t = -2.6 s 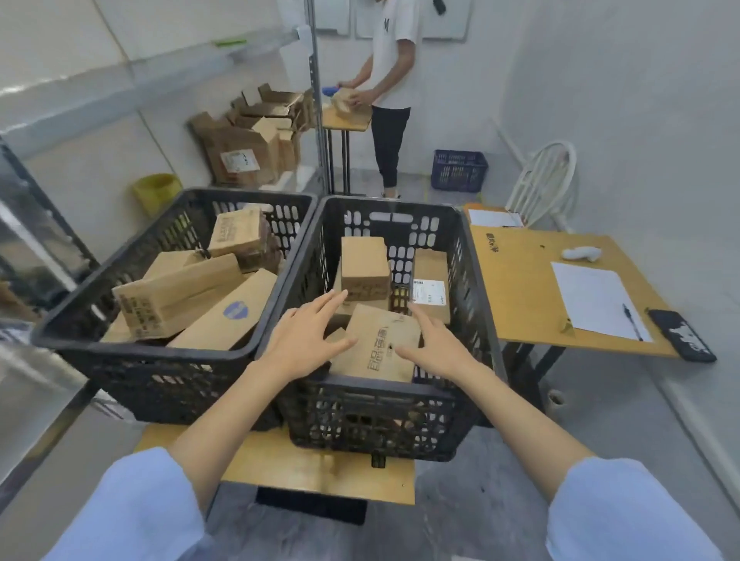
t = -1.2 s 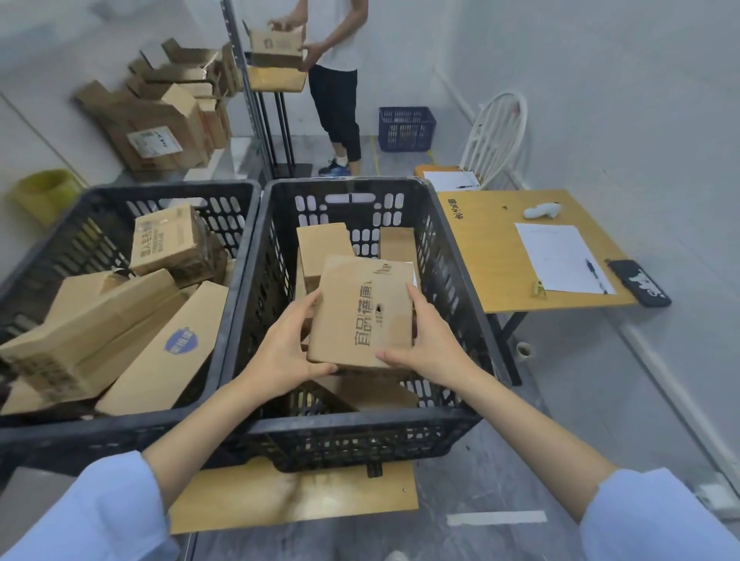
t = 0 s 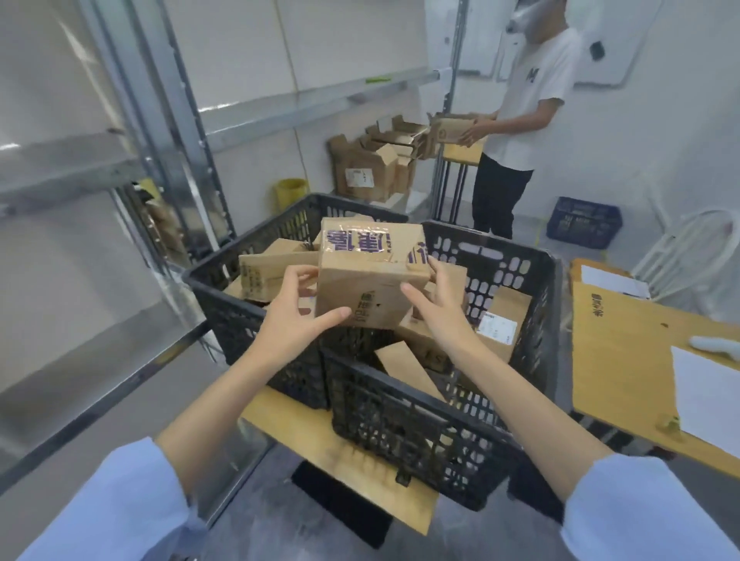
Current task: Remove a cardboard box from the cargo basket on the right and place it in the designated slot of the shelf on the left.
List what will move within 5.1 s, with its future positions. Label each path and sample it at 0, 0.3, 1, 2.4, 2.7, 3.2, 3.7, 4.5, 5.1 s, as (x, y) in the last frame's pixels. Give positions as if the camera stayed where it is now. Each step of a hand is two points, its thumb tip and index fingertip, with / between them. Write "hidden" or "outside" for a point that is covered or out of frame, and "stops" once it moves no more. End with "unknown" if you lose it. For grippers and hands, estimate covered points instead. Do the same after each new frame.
printed cardboard box labeled 2-2: (371, 273) (300, 298) outside hidden hidden hidden hidden hidden hidden
left hand: (350, 306)/(321, 266) (294, 344)/(243, 287) outside unknown
right hand: (403, 279)/(422, 251) (342, 300)/(356, 273) (124, 446)/(117, 344) unknown

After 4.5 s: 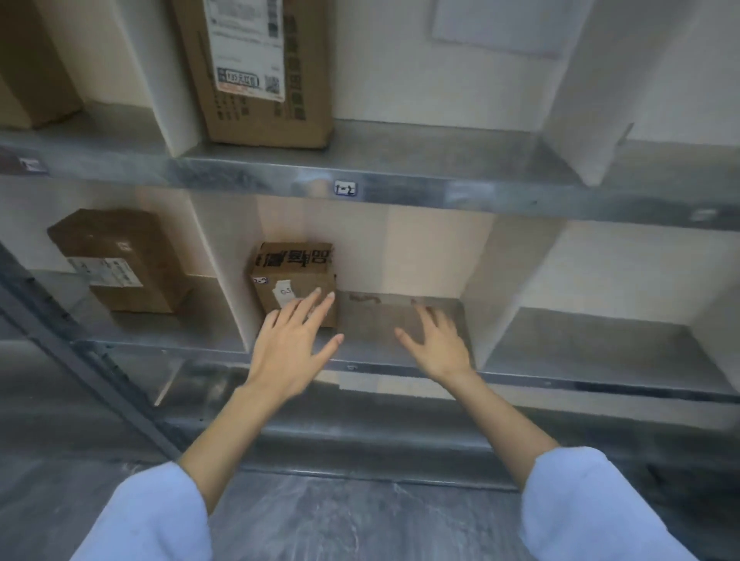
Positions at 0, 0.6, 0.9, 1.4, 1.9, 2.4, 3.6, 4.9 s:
left hand: (340, 333)/(329, 294) outside outside unknown
right hand: (399, 327)/(414, 299) outside outside unknown

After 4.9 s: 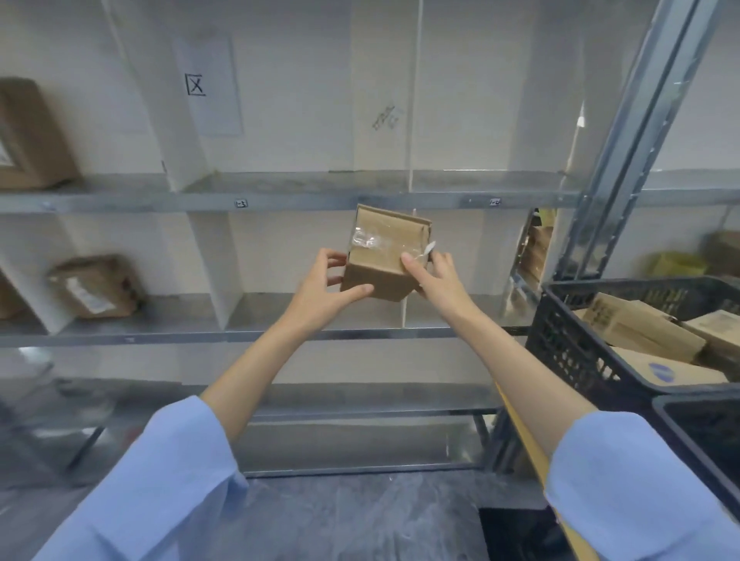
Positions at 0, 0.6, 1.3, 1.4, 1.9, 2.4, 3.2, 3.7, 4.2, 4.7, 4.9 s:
small cardboard box labeled 2-3: (386, 252) (296, 255) (213, 257) (199, 254) (189, 271) (229, 280) (262, 279) (261, 282) (251, 278) (251, 278) hidden
left hand: (372, 283)/(349, 253) (286, 290)/(256, 243) (209, 301)/(180, 249) (195, 298)/(166, 246) (180, 315)/(152, 258) (219, 315)/(199, 270) (243, 295)/(235, 283) (243, 298)/(237, 283) (249, 289)/(251, 273) (375, 290)/(386, 270) (462, 305)/(471, 278)
right hand: (403, 253)/(411, 247) (308, 290)/(332, 244) (218, 298)/(252, 246) (204, 293)/(236, 241) (202, 298)/(232, 260) (237, 301)/(261, 272) (264, 297)/(280, 277) (266, 303)/(284, 281) (288, 287)/(302, 274) (424, 300)/(448, 279) (515, 317)/(545, 298)

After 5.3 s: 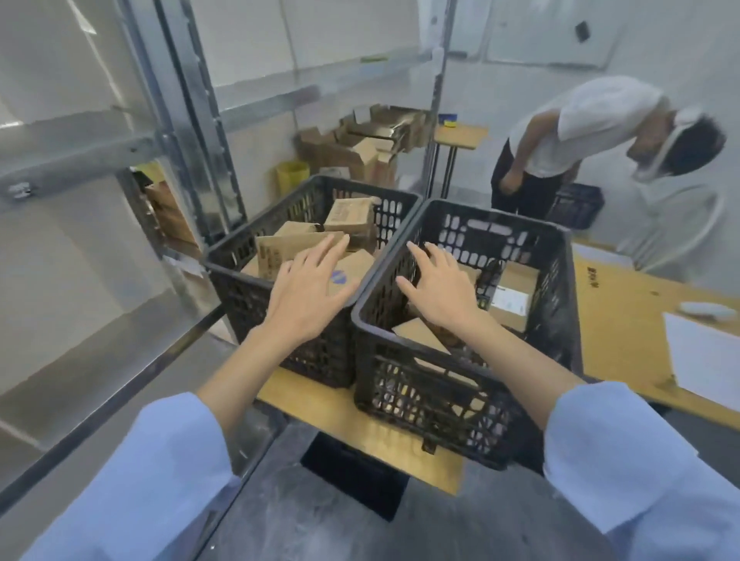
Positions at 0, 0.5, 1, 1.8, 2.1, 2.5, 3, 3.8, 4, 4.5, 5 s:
cardboard box with red sticker labeled 1-4: (512, 296) (512, 296) (511, 303) (510, 304) (507, 297) (513, 276) (519, 258) (457, 218) (415, 224) (275, 261) (86, 347)
left hand: (356, 275)/(346, 231) (465, 271)/(461, 237) (490, 314)/(488, 281) (500, 325)/(497, 287) (496, 314)/(497, 275) (507, 289)/(506, 250) (491, 280)/(488, 239) (429, 265)/(425, 209) (398, 269)/(383, 213) (286, 332)/(212, 258) (13, 453)/outside
right hand: (399, 272)/(412, 240) (478, 295)/(501, 271) (494, 333)/(527, 301) (486, 322)/(526, 294) (485, 313)/(526, 282) (500, 287)/(533, 263) (522, 277)/(560, 253) (496, 266)/(515, 221) (466, 272)/(477, 224) (346, 271)/(345, 235) (196, 351)/(184, 295)

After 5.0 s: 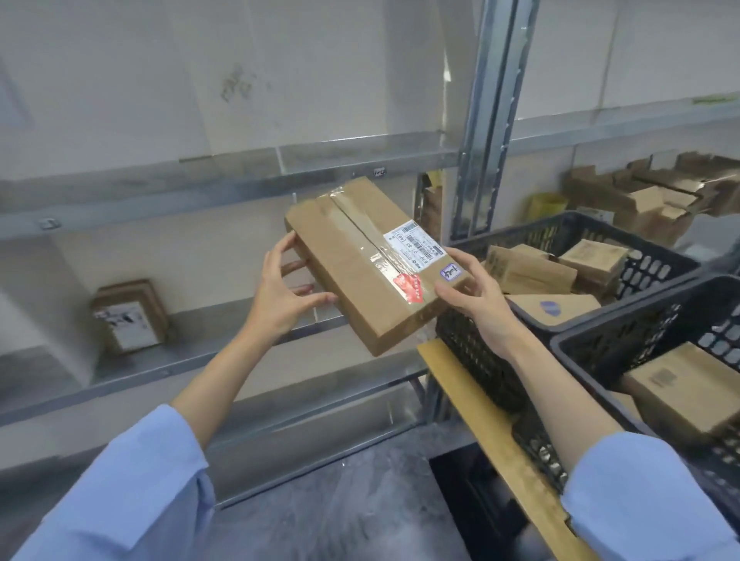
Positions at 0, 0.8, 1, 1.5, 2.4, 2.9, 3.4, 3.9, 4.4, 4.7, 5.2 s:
cardboard box with red sticker labeled 1-4: (376, 264) (192, 296) (150, 307) (64, 321) (41, 319) (83, 300) (120, 255) (166, 218) (289, 151) (343, 95) (330, 71)
left hand: (339, 294)/(300, 232) (138, 342)/(92, 291) (96, 366)/(45, 319) (5, 412)/outside outside (58, 399)/(12, 361) (111, 361)/(57, 312) (148, 321)/(102, 266) (255, 245)/(227, 193) (295, 185)/(276, 145) (261, 159)/(242, 144)
right hand: (432, 290)/(438, 255) (267, 275)/(291, 258) (236, 273)/(252, 246) (136, 302)/(159, 257) (136, 301)/(141, 249) (129, 255)/(165, 210) (145, 247)/(183, 188) (193, 231)/(227, 188) (302, 201)/(350, 138) (350, 145)/(400, 88) (335, 107)/(369, 53)

